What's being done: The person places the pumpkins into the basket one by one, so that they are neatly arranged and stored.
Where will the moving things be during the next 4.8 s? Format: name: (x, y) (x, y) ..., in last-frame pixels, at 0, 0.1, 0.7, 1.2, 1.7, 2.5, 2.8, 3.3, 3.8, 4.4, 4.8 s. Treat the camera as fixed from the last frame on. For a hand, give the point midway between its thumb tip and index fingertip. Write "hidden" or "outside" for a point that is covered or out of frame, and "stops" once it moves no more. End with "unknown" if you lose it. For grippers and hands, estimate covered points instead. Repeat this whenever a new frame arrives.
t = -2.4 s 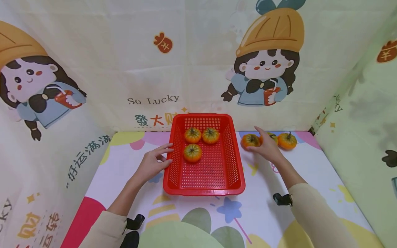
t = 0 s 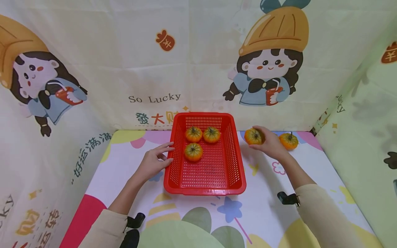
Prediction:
small orange pumpkin: (254, 136) (253, 136) (242, 133) (225, 135) (218, 138) (214, 146) (212, 149) stops
right hand: (252, 137) (251, 136) (239, 134) (222, 136) (215, 141) (212, 148) (210, 152) (209, 155) (209, 156) (209, 154) (215, 147)

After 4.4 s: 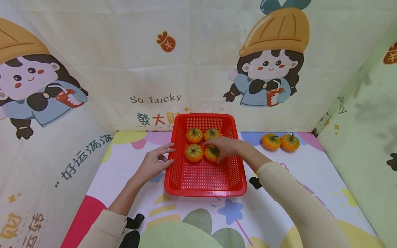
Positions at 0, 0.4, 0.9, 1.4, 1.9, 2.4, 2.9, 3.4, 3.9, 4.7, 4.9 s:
right hand: (210, 155) (215, 148) (233, 135) (262, 130) (273, 132) (272, 132) (271, 135) (269, 140) (268, 142) (266, 142) (264, 141)

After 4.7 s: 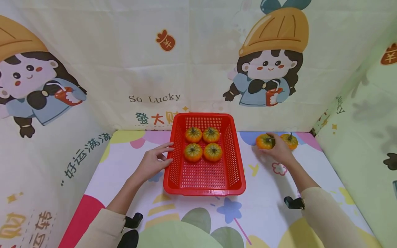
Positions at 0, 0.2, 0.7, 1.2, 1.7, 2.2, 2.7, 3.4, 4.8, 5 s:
small orange pumpkin: (265, 143) (264, 141) (258, 139) (245, 140) (226, 145) (208, 158) (198, 167) (192, 176) stops
right hand: (265, 142) (263, 141) (257, 139) (243, 141) (224, 147) (205, 161) (195, 171) (189, 179) (189, 176) (193, 174)

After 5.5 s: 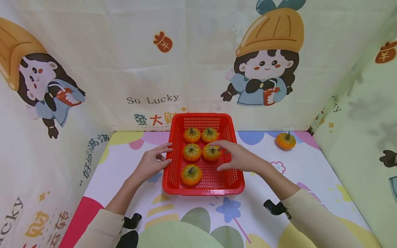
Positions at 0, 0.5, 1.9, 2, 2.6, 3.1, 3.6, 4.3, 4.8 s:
small orange pumpkin: (285, 141) (285, 141) (285, 141) (285, 141) (284, 141) (282, 140) (276, 140) (257, 139) (239, 144)
right hand: (214, 158) (256, 136) (288, 139) (288, 139) (287, 139) (284, 139) (277, 139) (257, 140) (238, 146)

